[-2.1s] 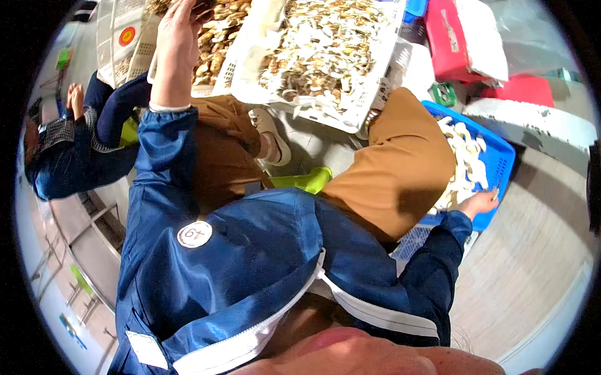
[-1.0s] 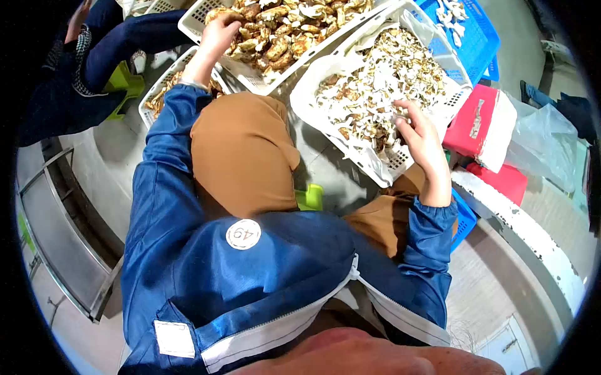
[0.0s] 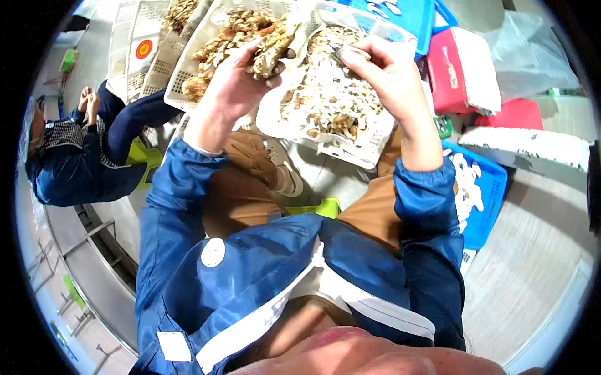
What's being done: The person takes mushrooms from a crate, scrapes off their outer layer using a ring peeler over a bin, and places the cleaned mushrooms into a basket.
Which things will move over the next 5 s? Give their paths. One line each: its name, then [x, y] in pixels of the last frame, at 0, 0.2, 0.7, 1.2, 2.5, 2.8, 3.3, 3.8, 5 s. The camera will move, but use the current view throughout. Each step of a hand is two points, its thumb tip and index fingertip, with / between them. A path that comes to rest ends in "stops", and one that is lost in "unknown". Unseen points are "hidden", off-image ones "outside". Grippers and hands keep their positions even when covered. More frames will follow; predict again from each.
long slender mushroom: [273, 47] [306, 61] [318, 70] [323, 79] [328, 87] [322, 82] [326, 82] [322, 77] [328, 85]
metal ring peeler: [349, 54] [352, 60] [338, 82] [348, 71] [361, 64] [340, 88] [374, 64] [339, 94] [349, 87]
left hand: [252, 41]/[276, 41] [290, 51]/[313, 56] [305, 52]/[324, 54] [315, 60]/[329, 65] [321, 70]/[333, 79] [312, 64]/[329, 67] [315, 61]/[335, 74] [322, 68]/[324, 58] [325, 67]/[338, 70]
right hand: [344, 56]/[345, 59] [348, 65]/[352, 63] [340, 84]/[343, 79] [350, 74]/[351, 71] [363, 70]/[363, 69] [344, 88]/[346, 86] [368, 65]/[368, 65] [342, 93]/[343, 91] [354, 91]/[352, 91]

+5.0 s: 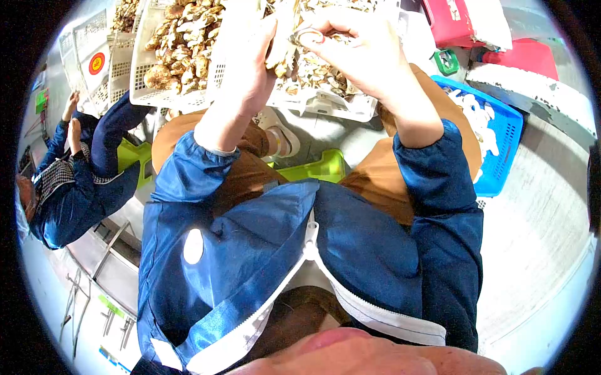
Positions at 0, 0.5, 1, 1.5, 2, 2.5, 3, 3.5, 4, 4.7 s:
long slender mushroom: [282, 37] [293, 48] [278, 42] [283, 43] [287, 45] [275, 44] [280, 42] [272, 43] [277, 42] [285, 48]
metal ring peeler: [306, 37] [324, 21] [313, 31] [311, 31] [323, 17] [293, 61] [292, 61] [291, 61] [298, 52] [308, 40]
left hand: [270, 17]/[293, 15] [295, 42]/[293, 21] [258, 28]/[289, 23] [269, 22]/[284, 16] [273, 26]/[286, 26] [266, 21]/[286, 20] [272, 23]/[293, 32] [270, 11]/[295, 9] [264, 19]/[296, 23] [272, 23]/[298, 22]
right hand: [315, 41]/[313, 40] [326, 23]/[331, 22] [320, 34]/[328, 32] [311, 35]/[312, 36] [326, 17]/[328, 20] [297, 57]/[301, 50] [341, 14]/[339, 13] [294, 59]/[300, 53] [347, 11]/[347, 9] [311, 41]/[314, 39]

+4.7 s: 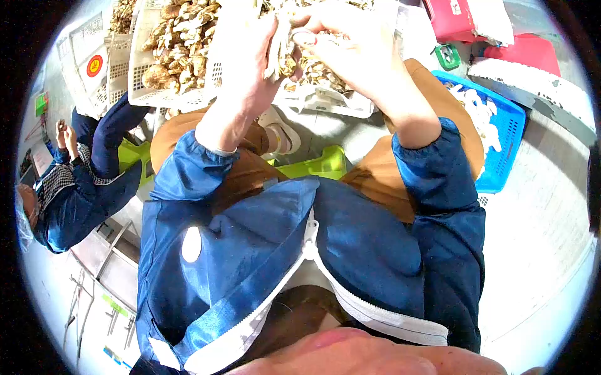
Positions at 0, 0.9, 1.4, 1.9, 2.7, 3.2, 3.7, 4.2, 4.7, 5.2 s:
long slender mushroom: [280, 45] [281, 45] [265, 33] [264, 12] [258, 13] [258, 17] [263, 22] [243, 16] [237, 2] [274, 8]
metal ring peeler: [300, 37] [298, 42] [296, 46] [313, 14] [330, 11] [293, 18] [294, 19] [339, 0] [314, 6] outside
left hand: [265, 20]/[292, 18] [263, 19]/[301, 22] [241, 15]/[266, 8] [257, 18]/outside [241, 20]/outside [248, 29]/[234, 1] [261, 39]/[248, 10] [207, 27]/[210, 5] [203, 18]/[231, 5] [240, 4]/[263, 9]
right hand: [304, 38]/[307, 36] outside [294, 56]/[301, 54] [316, 14]/[320, 19] [328, 10]/[329, 19] [298, 22]/[307, 29] [287, 26]/[293, 26] [330, 5]/[331, 12] [304, 11]/[308, 11] outside/[351, 3]

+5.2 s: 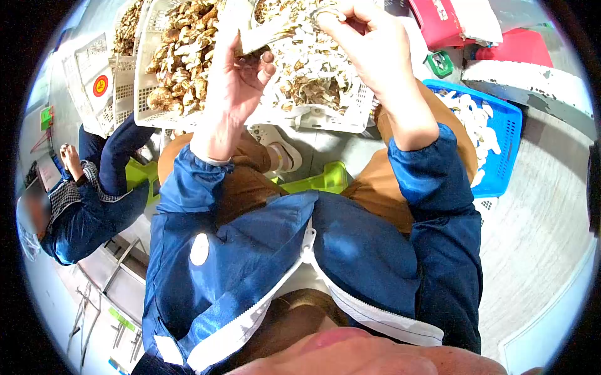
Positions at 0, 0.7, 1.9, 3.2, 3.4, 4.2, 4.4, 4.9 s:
long slender mushroom: [263, 35] [260, 42] [484, 104] hidden hidden hidden hidden hidden
brown mushroom with broad cap: hidden hidden hidden hidden [172, 73] [258, 55] [256, 53] [255, 63]
metal ring peeler: [326, 16] [299, 36] hidden [280, 60] [284, 55] [281, 45] [274, 42] [275, 55]
left hand: [232, 33]/[253, 37] [235, 41]/[259, 50] [265, 59]/[269, 71] [187, 78]/[170, 75] [189, 77]/[168, 74] [261, 59]/[262, 29] [265, 57]/[262, 25] [265, 64]/[272, 42]
right hand: [322, 20]/[328, 26] [296, 36]/[298, 39] [495, 100]/[497, 107] [277, 62]/[280, 56] [283, 57]/[287, 52] [283, 50]/[296, 43] [275, 44]/[284, 38] [278, 55]/[283, 53]

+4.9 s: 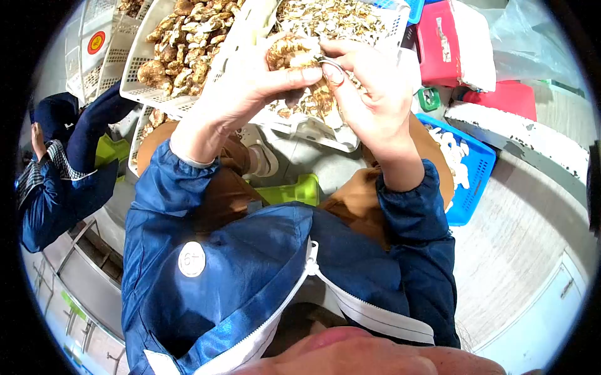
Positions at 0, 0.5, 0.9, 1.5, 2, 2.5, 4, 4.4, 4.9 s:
brown mushroom with broad cap: [300, 66] [303, 62] [304, 60] [310, 74] [306, 74] [307, 67] [297, 70] [294, 74] [309, 58]
metal ring peeler: [330, 67] [353, 59] [352, 53] [331, 69] [327, 68] [356, 55] [313, 77] [327, 74] [354, 63]
left hand: [317, 72]/[321, 50] [300, 70]/[305, 36] [300, 69]/[310, 21] [324, 91]/[323, 46] [324, 88]/[317, 48] [296, 82]/[311, 47] [303, 84]/[309, 51] [292, 90]/[309, 53] [304, 81]/[313, 39]
right hand: [333, 67]/[338, 67] [348, 64]/[348, 56] [354, 56]/[366, 55] [337, 69]/[342, 66] [335, 74]/[338, 67] [353, 60]/[356, 58] [319, 80]/[317, 71] [330, 77]/[330, 71] [358, 70]/[367, 66]

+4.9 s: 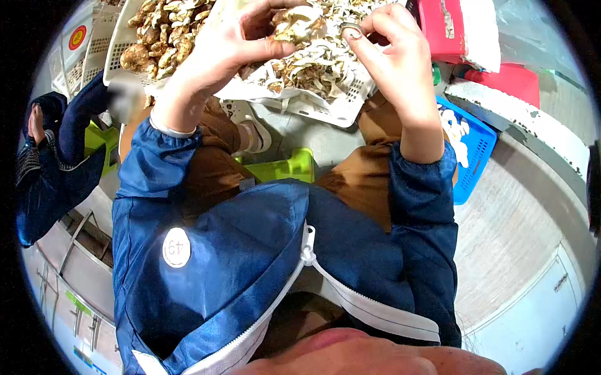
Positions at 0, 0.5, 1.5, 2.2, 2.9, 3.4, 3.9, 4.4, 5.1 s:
brown mushroom with broad cap: [298, 26] [297, 29] [293, 25] [303, 30] [280, 21] [279, 14] [285, 17] [279, 19] [283, 25]
metal ring peeler: [350, 31] [341, 41] [337, 39] [331, 35] [358, 29] [351, 37] [355, 42] [352, 48] [352, 54]
left hand: [292, 52]/[303, 6] [294, 51]/[303, 3] [297, 48]/outside [309, 44]/[313, 13] [289, 32]/[302, 2] [261, 21]/outside [273, 25]/[289, 2] [261, 24]/[283, 3] [268, 34]/[289, 14]
right hand: [356, 39]/[365, 35] [341, 41]/[344, 39] [333, 40]/[343, 36] [334, 37]/[340, 33] [353, 30]/[356, 31] [355, 43]/[363, 42] [359, 44]/[365, 43] [355, 51]/[362, 48] [356, 55]/[359, 51]

